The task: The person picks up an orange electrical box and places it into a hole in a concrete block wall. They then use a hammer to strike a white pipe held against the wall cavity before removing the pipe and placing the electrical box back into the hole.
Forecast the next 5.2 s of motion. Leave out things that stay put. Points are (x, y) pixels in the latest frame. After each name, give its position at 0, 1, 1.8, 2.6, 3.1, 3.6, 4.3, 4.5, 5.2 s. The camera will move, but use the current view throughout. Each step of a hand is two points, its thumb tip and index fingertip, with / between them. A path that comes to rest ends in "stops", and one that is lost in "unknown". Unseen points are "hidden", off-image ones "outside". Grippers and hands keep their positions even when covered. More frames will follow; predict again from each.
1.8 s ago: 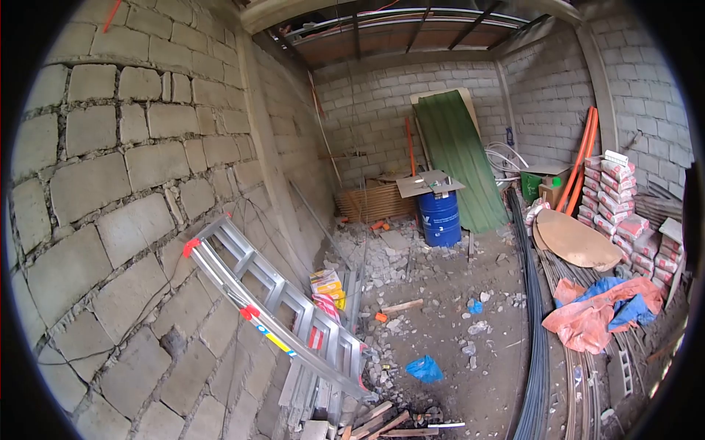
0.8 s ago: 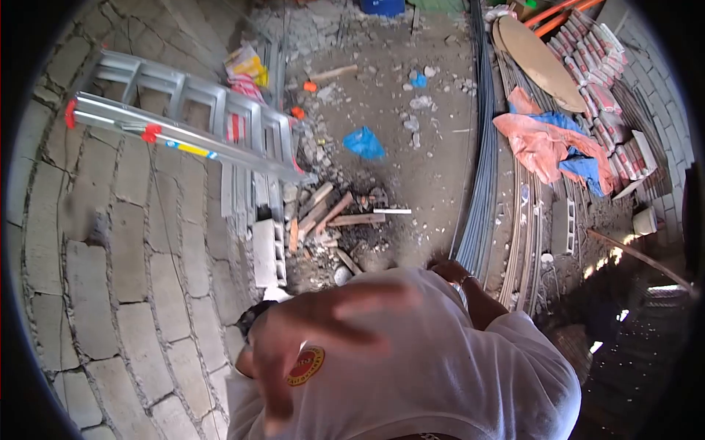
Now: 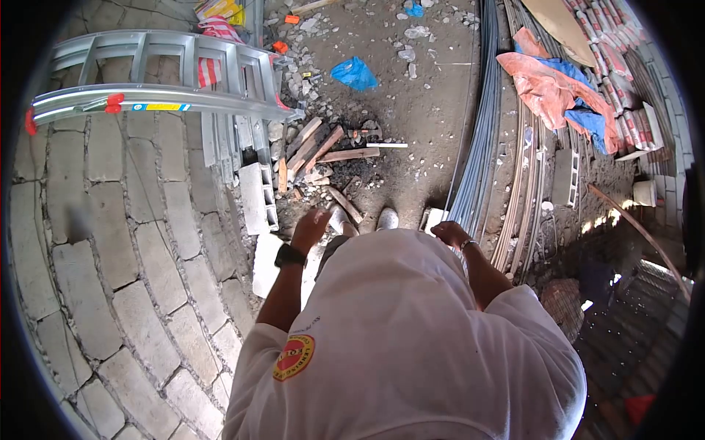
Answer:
orange electrical box: (280, 46) (280, 46) (280, 46) (280, 46) (280, 46) (280, 49) (303, 46) (284, 46) (278, 45)
left hand: (329, 214)/(325, 211) (281, 207)/(283, 211) (343, 71)/(340, 80) (213, 51)/(203, 60) (243, 68)/(230, 77) (250, 68)/(234, 78) (247, 64)/(230, 75) (248, 60)/(231, 78) (266, 28)/(265, 47)
right hand: (431, 230)/(436, 240) (412, 154)/(414, 161) (453, 77)/(454, 83) outside (274, 27)/(277, 26) (283, 54)/(280, 56) (297, 44)/(296, 45) (277, 40)/(277, 44) (273, 30)/(269, 36)

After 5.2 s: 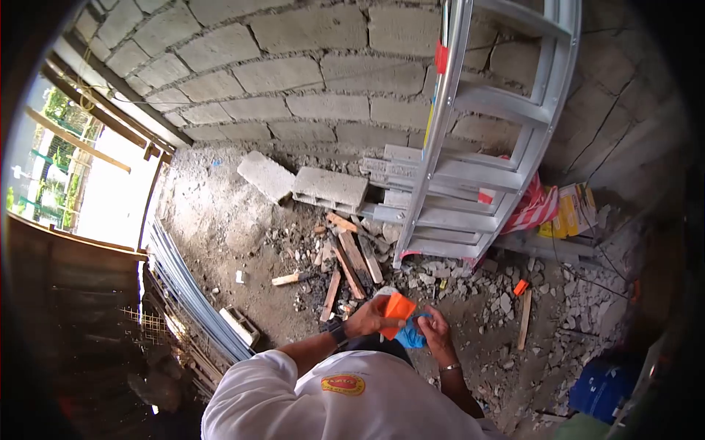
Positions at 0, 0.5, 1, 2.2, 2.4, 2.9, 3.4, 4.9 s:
orange electrical box: (397, 315) (335, 374) (207, 289) (310, 3) outside stops
left hand: (405, 323)/(401, 301) (337, 385)/(343, 358) (189, 307)/(194, 281) (225, 4)/outside stops
right hand: (420, 319)/(425, 306) (345, 380)/(343, 358) (208, 290)/(217, 286) outside/(308, 7) outside outside outside outside

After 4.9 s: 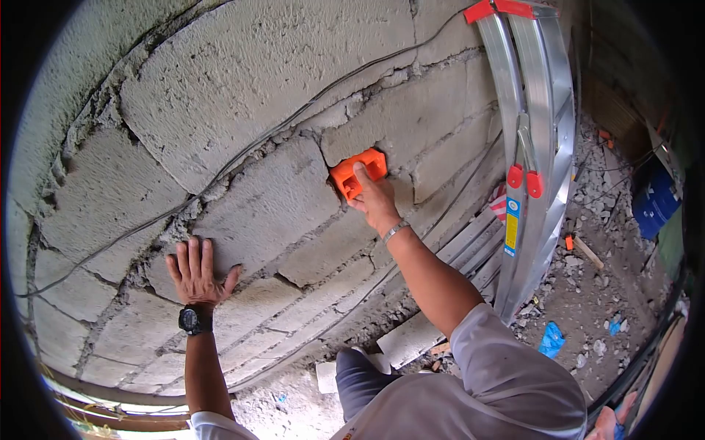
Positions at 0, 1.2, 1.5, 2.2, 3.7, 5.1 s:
orange electrical box: (359, 173) (462, 365) (475, 372) (517, 432) (505, 397) (362, 379)
left hand: (234, 268)/(205, 240) (239, 266)/(209, 239) (201, 255)/(176, 233) (224, 282)/(221, 263) (518, 402)/(513, 400) (393, 402)/(390, 394)
right hand: (356, 163)/(358, 174) (460, 364)/(465, 357) (474, 370)/(481, 362) (517, 437)/(528, 432) (528, 402)/(526, 392) (501, 414)/(505, 413)

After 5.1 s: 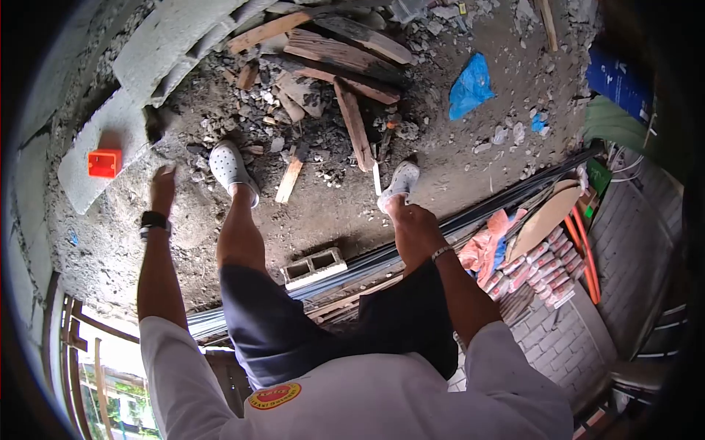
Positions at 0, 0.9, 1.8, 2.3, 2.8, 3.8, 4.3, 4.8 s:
claw hammer with orange-tipped handle: (387, 140) (386, 141) (369, 153) (455, 157) (498, 241) (503, 368) (612, 330) hidden
short white pipe with nail: (377, 178) (377, 178) (365, 187) (435, 194) (465, 268) (396, 336) (451, 415) hidden
reddish-brown wood piece: (354, 124) (354, 124) (342, 132) (355, 172) outside outside outside outside
left hand: (179, 176)/(171, 161) (366, 154)/(365, 163) (352, 169)/(347, 170) (389, 208)/(389, 208) unknown
right hand: (397, 216)/(401, 210) (384, 141)/(391, 134) (366, 154)/(369, 155) (452, 160)/(456, 158) (496, 249)/(498, 236) (498, 391)/(496, 373) (621, 343)/(614, 330) unknown

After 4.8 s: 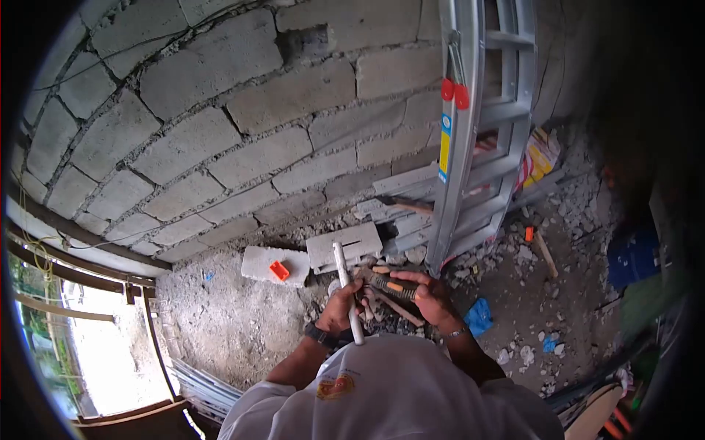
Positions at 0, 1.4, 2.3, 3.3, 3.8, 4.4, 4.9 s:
claw hammer with orange-tipped handle: (397, 289) (387, 104) (349, 78) (338, 77) (387, 77) (346, 77) (402, 75)
short white pipe with nail: (348, 293) (309, 59) (314, 59) (315, 59) (314, 58) (315, 56) (319, 52)
left hand: (359, 281)/(364, 284) (304, 70)/(293, 69) (310, 68)/(298, 71) (314, 69)/(304, 75) (312, 67)/(304, 77) (316, 62)/(309, 74) (322, 55)/(317, 69)
right hand: (424, 289)/(400, 277) (375, 115)/(379, 113) (328, 78)/(330, 84) (325, 82)/(328, 86) (362, 72)/(358, 72) (335, 76)/(337, 77) (370, 66)/(366, 72)

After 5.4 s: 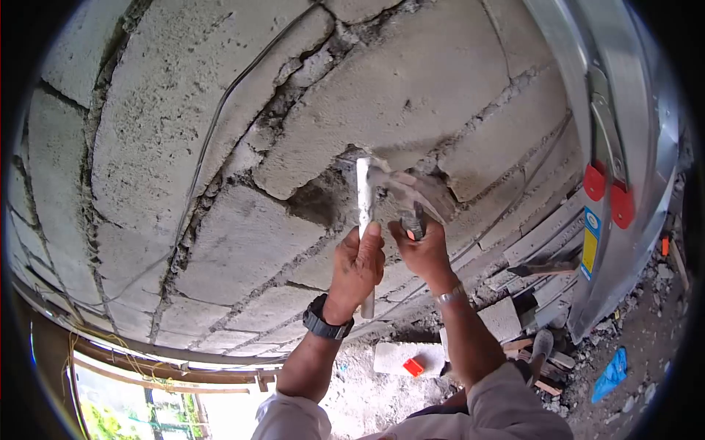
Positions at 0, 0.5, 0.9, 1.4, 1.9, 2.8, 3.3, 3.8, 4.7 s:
claw hammer with orange-tipped handle: (412, 207) (498, 215) (498, 236) (501, 237) (486, 249) (470, 260) (459, 276) (364, 249) (272, 345)
short white pipe with nail: (366, 223) (371, 219) (363, 222) (363, 220) (359, 214) (376, 235) (361, 230) (350, 224) (359, 230)
left hand: (373, 225)/(382, 250) (378, 219)/(389, 244) (364, 221)/(377, 248) (364, 245)/(359, 261) (361, 238)/(358, 254) (374, 255)/(376, 269) (359, 253)/(369, 267) (351, 255)/(366, 271) (365, 251)/(376, 264)
right hand: (409, 238)/(411, 240) (448, 230)/(449, 234) (436, 252)/(439, 244) (450, 246)/(451, 248) (440, 254)/(441, 261) (433, 280)/(438, 280) (434, 294)/(441, 291) (394, 270)/(386, 255) (291, 319)/(277, 318)

